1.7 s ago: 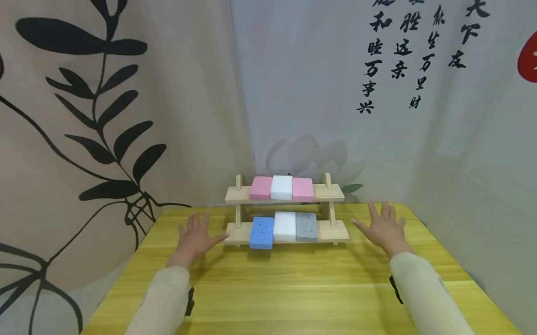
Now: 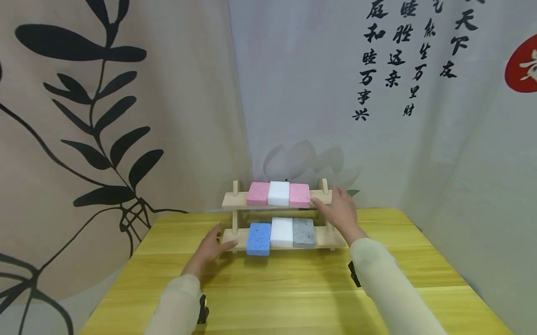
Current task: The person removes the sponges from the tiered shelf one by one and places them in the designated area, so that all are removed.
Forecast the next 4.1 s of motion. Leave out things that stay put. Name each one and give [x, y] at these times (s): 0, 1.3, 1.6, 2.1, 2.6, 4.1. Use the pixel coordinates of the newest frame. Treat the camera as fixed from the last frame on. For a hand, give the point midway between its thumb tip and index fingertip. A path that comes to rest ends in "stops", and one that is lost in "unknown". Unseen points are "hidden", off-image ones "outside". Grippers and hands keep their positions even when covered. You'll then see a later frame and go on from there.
pink sponge: [300, 195] [300, 194] [300, 194] [300, 193] [307, 195] [356, 194]
right hand: [319, 190] [299, 197] [295, 199] [294, 200] [302, 201] [352, 200]

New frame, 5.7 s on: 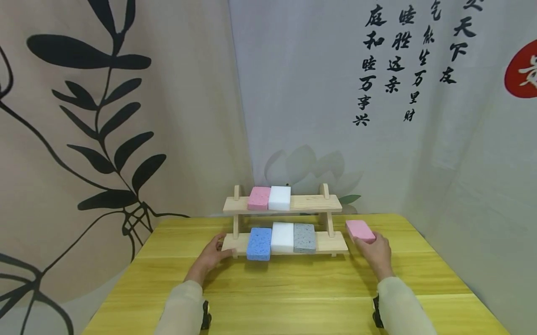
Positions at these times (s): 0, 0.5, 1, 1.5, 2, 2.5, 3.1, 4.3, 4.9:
pink sponge: [360, 231] [360, 239] stops
right hand: [359, 236] [359, 245] [362, 246] [363, 239] [362, 226] [349, 206] [329, 194] [282, 196] [276, 199]

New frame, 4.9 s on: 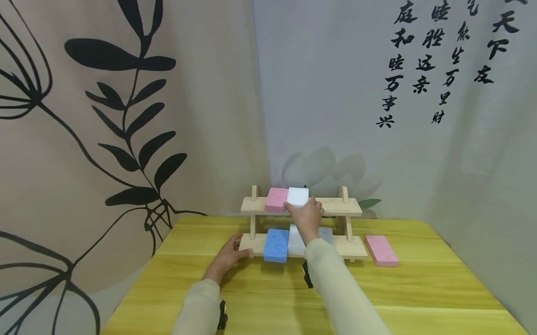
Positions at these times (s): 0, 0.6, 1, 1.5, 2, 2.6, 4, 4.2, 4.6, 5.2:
white sponge: [298, 197] [299, 197] [304, 196] [313, 199] [329, 201] [354, 199] [407, 215] [408, 221] [408, 229] [412, 240]
right hand: [294, 200] [294, 203] [298, 203] [310, 205] [328, 205] [353, 204] [408, 218] [408, 224] [408, 233] [411, 243]

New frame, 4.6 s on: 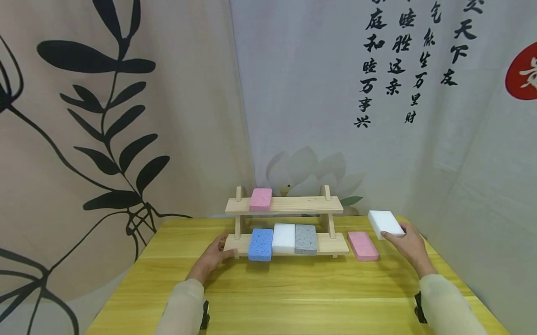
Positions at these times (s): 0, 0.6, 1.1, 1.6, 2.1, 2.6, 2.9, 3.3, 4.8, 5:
white sponge: [386, 224] [389, 234] [388, 240] [387, 244] stops
right hand: [385, 228] [389, 237] [387, 243] [386, 245] [387, 248] [389, 245] [389, 238] [381, 228] [319, 200] [302, 199]

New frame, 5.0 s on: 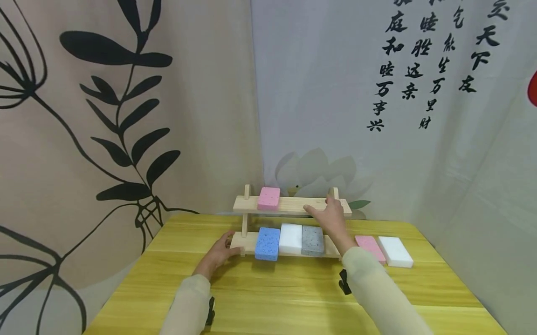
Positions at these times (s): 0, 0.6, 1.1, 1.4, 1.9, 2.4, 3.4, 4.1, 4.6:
pink sponge: [268, 198] [268, 198] [269, 197] [269, 197] [269, 197] [270, 198] [306, 201] [340, 199] [362, 196]
right hand: [312, 200] [280, 200] [268, 200] [262, 202] [263, 203] [268, 203] [307, 207] [341, 204] [362, 203]

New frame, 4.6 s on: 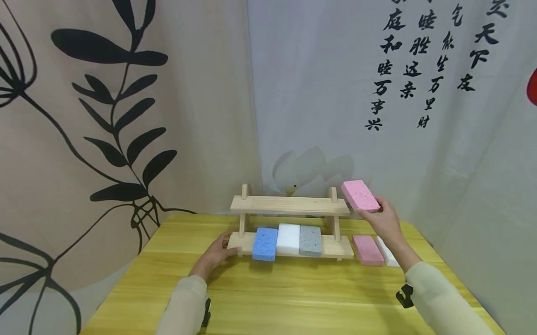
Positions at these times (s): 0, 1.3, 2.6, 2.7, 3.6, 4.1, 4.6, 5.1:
pink sponge: [360, 196] [410, 216] [425, 247] [425, 247] [420, 251] stops
right hand: [359, 203] [409, 222] [423, 252] [423, 253] [423, 255] [420, 243] [404, 233] [386, 226]

